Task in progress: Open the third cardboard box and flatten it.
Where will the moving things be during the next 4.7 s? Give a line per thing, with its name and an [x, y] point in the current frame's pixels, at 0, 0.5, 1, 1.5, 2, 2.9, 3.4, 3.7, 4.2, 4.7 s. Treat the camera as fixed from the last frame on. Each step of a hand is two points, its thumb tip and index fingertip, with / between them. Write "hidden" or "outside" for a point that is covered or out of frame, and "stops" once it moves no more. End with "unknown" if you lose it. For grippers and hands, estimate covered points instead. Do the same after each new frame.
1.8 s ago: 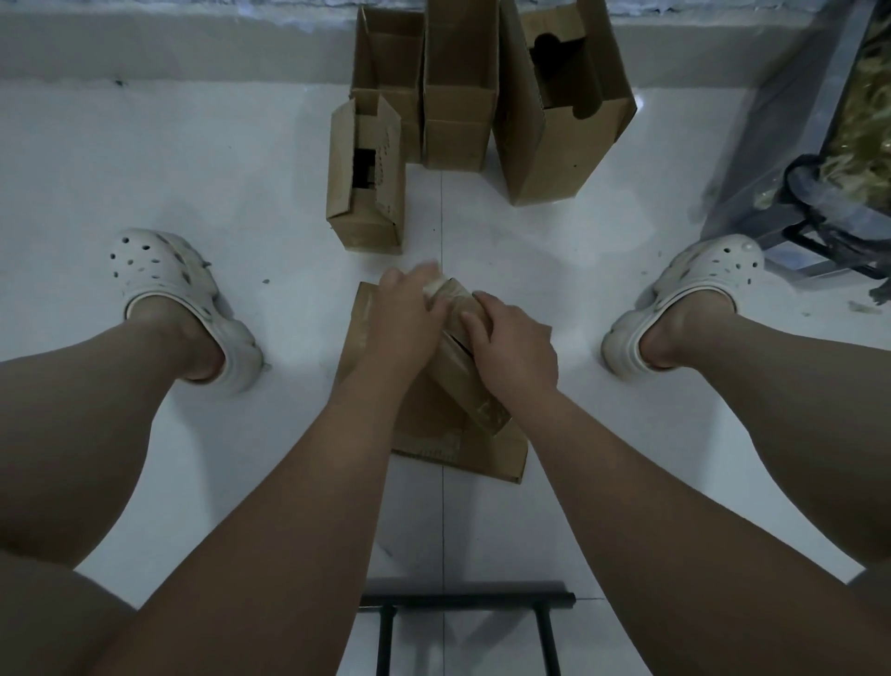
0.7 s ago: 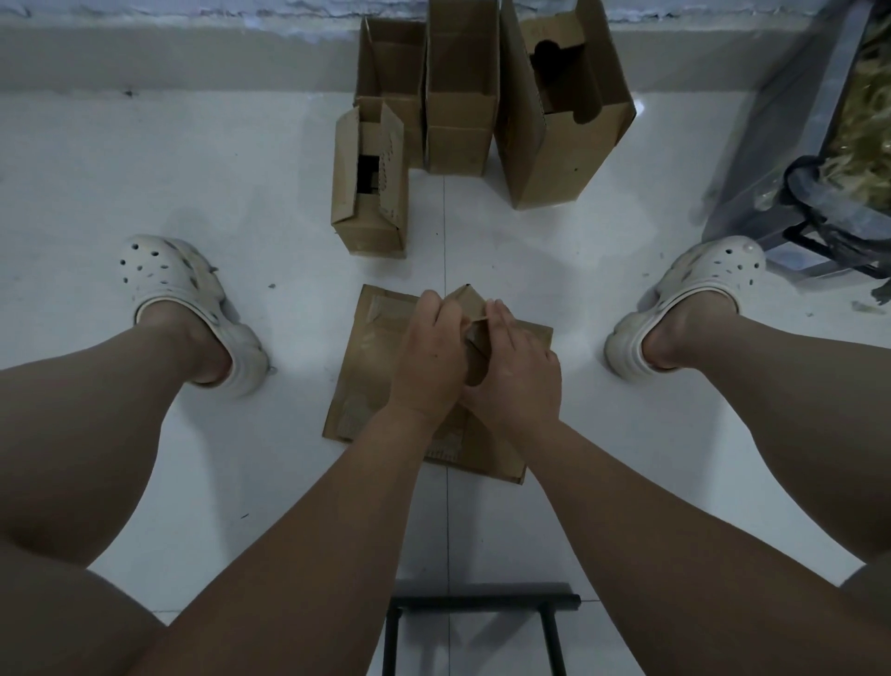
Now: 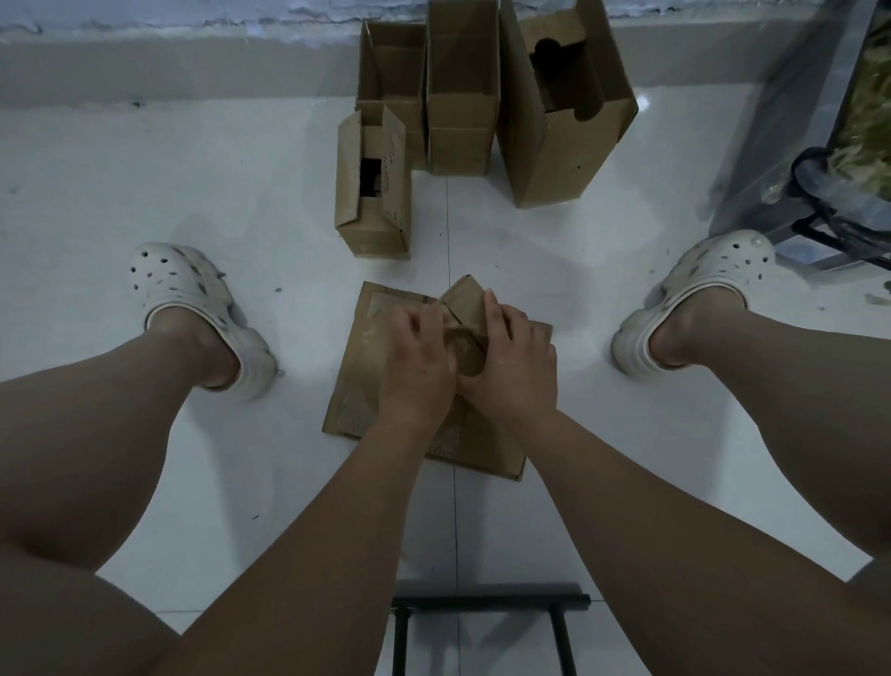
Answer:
small brown cardboard box: [466, 342] [464, 342] [460, 338] [459, 343] [451, 343] [451, 344] [443, 327] [431, 351] [442, 357] [440, 357]
strip of yellowish packing tape: [452, 328] [442, 323] [444, 330] [457, 331] [460, 330] [466, 328] [461, 290] [446, 322] [497, 340] [509, 361]
left hand: [445, 342]/[436, 315] [409, 316]/[414, 310] [419, 312]/[415, 308] [436, 324]/[435, 304] [439, 323]/[439, 317] [406, 293]/[424, 286] [422, 281]/[408, 261] [426, 315]/[376, 314] [420, 329]/[374, 327] [417, 331]/[368, 332]
right hand: [447, 356]/[493, 287] [436, 366]/[466, 294] [435, 353]/[458, 294] [431, 353]/[463, 285] [418, 375]/[455, 289] [431, 328]/[451, 341] [437, 293]/[456, 310] [444, 334]/[436, 322] [508, 348]/[505, 334] [521, 347]/[530, 337]

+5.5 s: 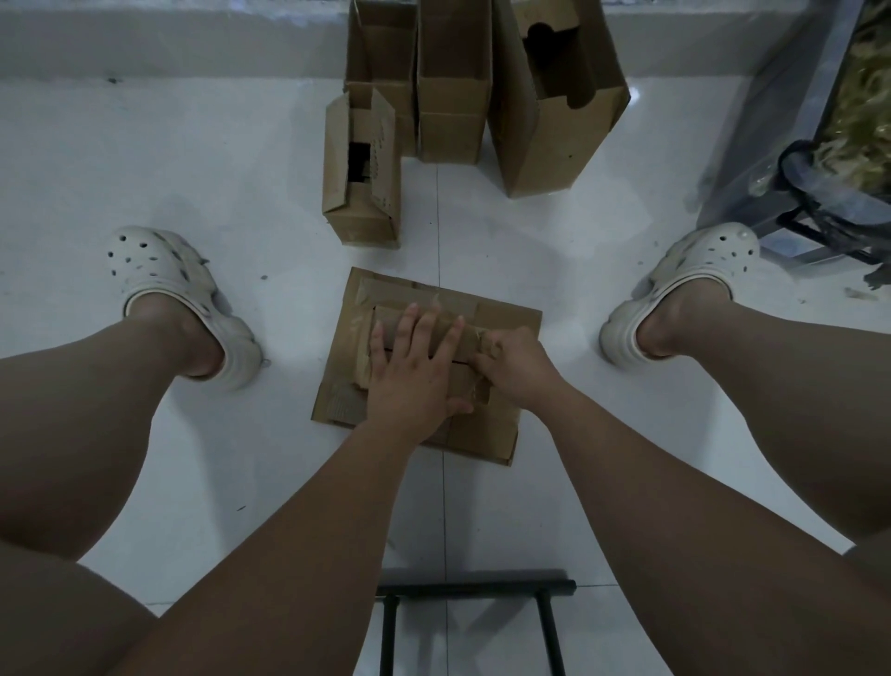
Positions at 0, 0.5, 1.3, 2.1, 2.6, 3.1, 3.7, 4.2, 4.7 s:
small brown cardboard box: [426, 354] [430, 357] [431, 348] [421, 361] [424, 332] [433, 327] [429, 337] [429, 334] [420, 336]
strip of yellowish packing tape: [483, 348] [494, 364] [488, 352] [476, 348] [495, 295] [468, 238] [473, 254] [477, 250] [465, 270]
left hand: [471, 400]/[456, 309] [468, 403]/[456, 310] [444, 368]/[462, 297] [437, 396]/[439, 311] [459, 339]/[409, 273] [473, 302]/[404, 276] [464, 316]/[399, 285] [468, 314]/[407, 280] [455, 331]/[403, 286]
right hand: [475, 354]/[484, 367] [490, 364]/[482, 370] [473, 369]/[476, 384] [466, 386]/[461, 367] [487, 323]/[533, 323] [466, 267]/[477, 277] [472, 284]/[473, 286] [467, 267]/[483, 278] [467, 277]/[475, 291]

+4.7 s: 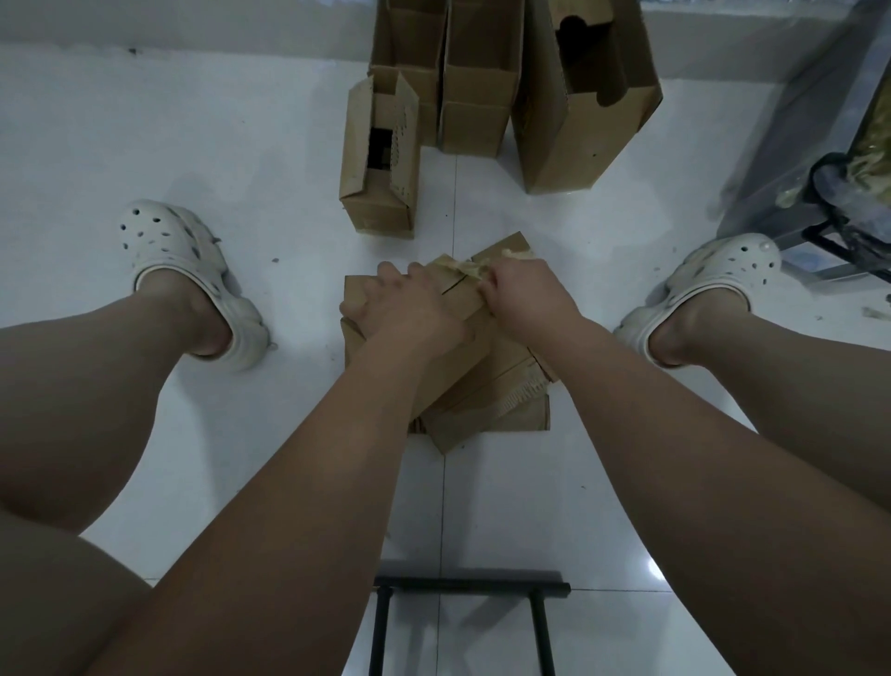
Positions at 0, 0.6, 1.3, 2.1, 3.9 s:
small brown cardboard box: [432, 329] [420, 292] [423, 298] [436, 309] [437, 270]
strip of yellowish packing tape: [482, 265] [479, 251] [478, 249] [516, 248] [585, 230]
left hand: [467, 326]/[417, 278] [442, 312]/[418, 229] [441, 321]/[424, 228] [442, 344]/[456, 251] [432, 304]/[466, 211]
right hand: [484, 273]/[490, 287] [499, 265]/[505, 287] [496, 260]/[509, 270] [530, 259]/[516, 234] [613, 213]/[610, 224]

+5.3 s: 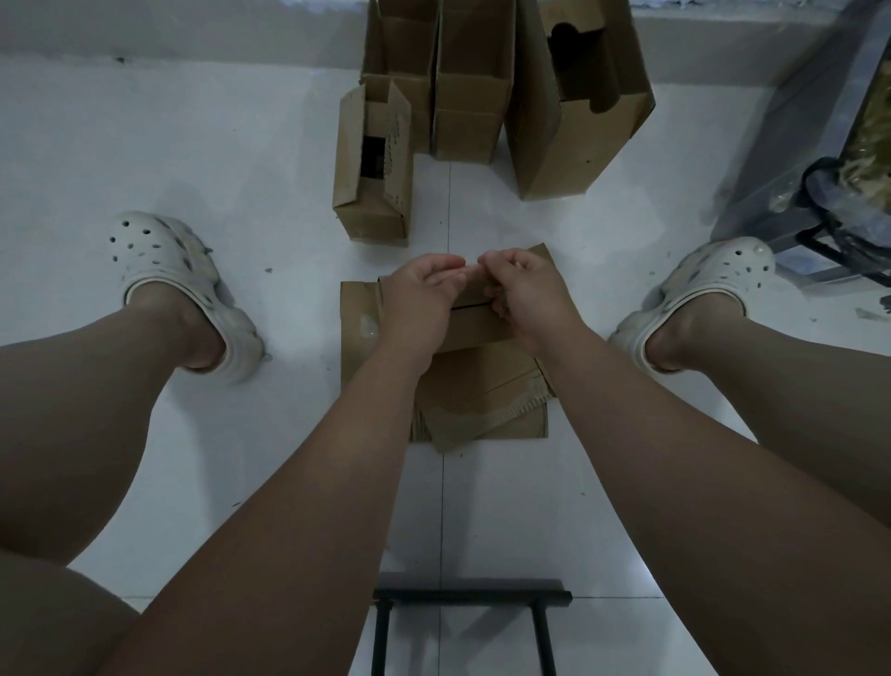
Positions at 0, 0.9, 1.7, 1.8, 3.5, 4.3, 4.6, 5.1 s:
small brown cardboard box: [445, 307] [443, 290] [442, 293] [440, 293] [520, 196] [707, 175] [686, 191] [571, 243]
strip of yellowish packing tape: [480, 268] hidden hidden [525, 273] hidden hidden hidden hidden
left hand: [461, 269]/[464, 258] [471, 318]/[478, 282] [454, 328]/[472, 271] [450, 320]/[466, 272] [535, 285]/[545, 260] [658, 259]/[693, 244] [648, 267]/[656, 253] [577, 239]/[549, 203]
right hand: [484, 256]/[474, 269] [476, 269]/[509, 291] [508, 278]/[538, 234] [511, 279]/[530, 247] [591, 233]/[594, 213] unknown

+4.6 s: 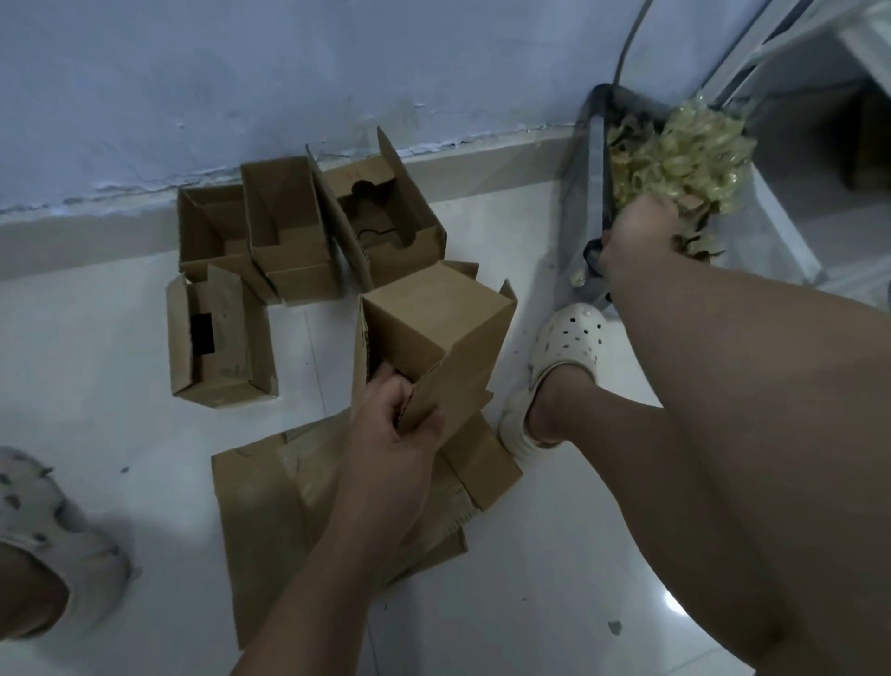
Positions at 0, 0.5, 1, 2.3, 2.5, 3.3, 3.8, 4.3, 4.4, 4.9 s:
small brown cardboard box: [434, 342] [396, 379] [388, 434] [352, 438] [366, 440] [377, 432] [378, 398] [375, 421] [349, 427] [393, 460]
left hand: [447, 399]/[430, 400] [381, 388]/[353, 358] [253, 375]/[320, 409] [269, 460]/[266, 427] [281, 462]/[284, 441] [277, 460]/[279, 437] [278, 464]/[223, 415] [315, 463]/[313, 436] [301, 465]/[313, 457] [340, 498]/[330, 495]

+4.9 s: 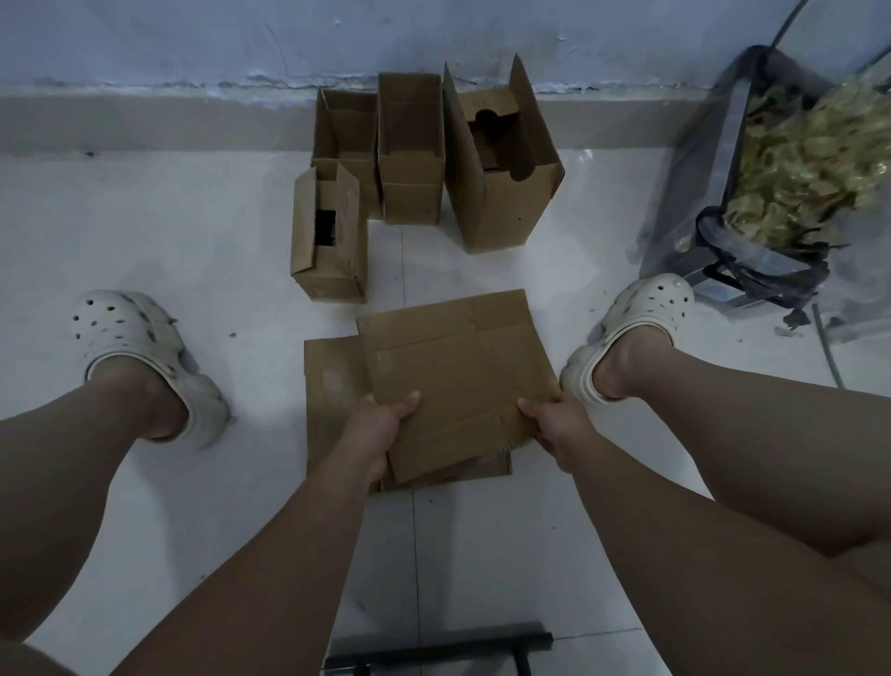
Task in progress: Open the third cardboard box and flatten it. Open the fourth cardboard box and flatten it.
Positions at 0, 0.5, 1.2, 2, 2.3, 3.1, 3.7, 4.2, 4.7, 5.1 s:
small brown cardboard box: [457, 383] [463, 399] [408, 402] [405, 400] [408, 422] stops
small taped cardboard box with printed flap: [329, 234] [329, 234] [329, 234] [329, 234] [329, 230] [411, 276] [395, 377] [423, 391] [419, 387] [416, 388]
left hand: [422, 392]/[413, 389] [407, 427]/[402, 423] [336, 413]/[337, 400] [364, 309]/[364, 299] [368, 294]/[385, 283] [314, 281]/[327, 270] [258, 392]/[311, 394] [376, 362]/[368, 354] [379, 371]/[360, 386] [369, 373]/[356, 399]
right hand: [516, 398]/[529, 390] [508, 421]/[529, 420] [502, 425]/[499, 440] [412, 426]/[416, 392] [421, 461]/[428, 411] [496, 284]/[474, 296] [450, 354]/[465, 347] [473, 385]/[485, 373] [456, 373]/[477, 370] [454, 380]/[474, 375]

